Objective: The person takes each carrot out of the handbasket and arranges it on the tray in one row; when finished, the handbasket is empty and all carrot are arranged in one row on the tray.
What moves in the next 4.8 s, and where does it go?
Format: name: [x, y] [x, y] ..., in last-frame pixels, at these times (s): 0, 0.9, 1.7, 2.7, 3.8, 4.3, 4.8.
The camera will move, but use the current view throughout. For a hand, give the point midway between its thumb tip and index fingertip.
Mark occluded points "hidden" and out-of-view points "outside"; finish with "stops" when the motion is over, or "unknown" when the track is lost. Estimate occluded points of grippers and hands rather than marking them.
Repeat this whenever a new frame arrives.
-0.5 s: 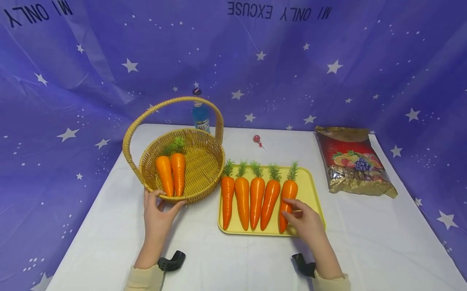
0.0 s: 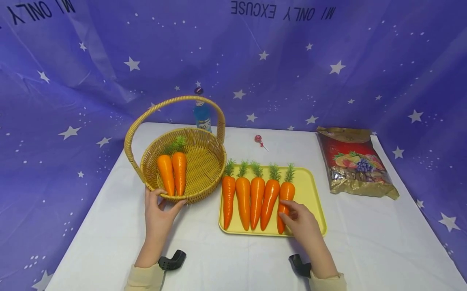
right hand: [279, 209] [282, 203] [280, 181] [189, 173] [175, 180] stops

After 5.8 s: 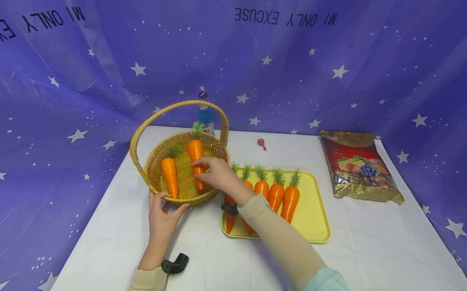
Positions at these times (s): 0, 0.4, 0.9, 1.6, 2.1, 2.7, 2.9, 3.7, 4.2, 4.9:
orange carrot with green top: [197, 161] [216, 161] [256, 175] [305, 200] [305, 208] stops
right hand: [191, 171] [211, 174] [251, 189] [300, 212] [300, 219] [299, 219] [299, 217] [308, 202] [258, 188] [195, 178]

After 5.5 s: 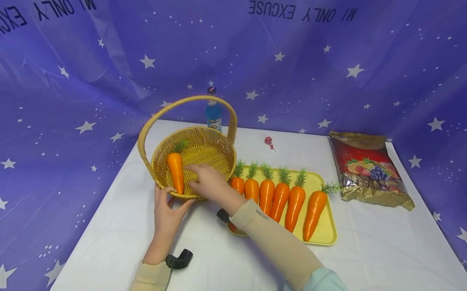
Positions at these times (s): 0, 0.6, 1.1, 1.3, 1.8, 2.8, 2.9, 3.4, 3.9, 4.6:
orange carrot with green top: [177, 171] [177, 171] [176, 170] [176, 170] [176, 171] [178, 169] [178, 169] [181, 168] [195, 158] [220, 153]
right hand: [184, 176] [179, 178] [175, 180] [175, 180] [175, 181] [175, 182] [176, 182] [180, 181] [192, 173] [218, 170]

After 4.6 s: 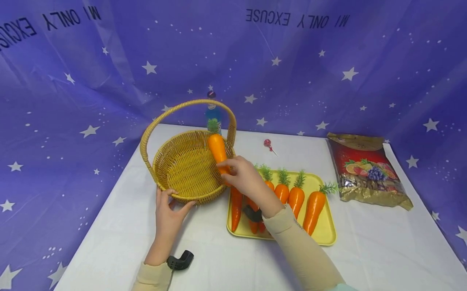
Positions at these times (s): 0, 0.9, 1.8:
orange carrot with green top: [220, 155] [304, 187] [336, 218]
right hand: [218, 171] [299, 204] [331, 233]

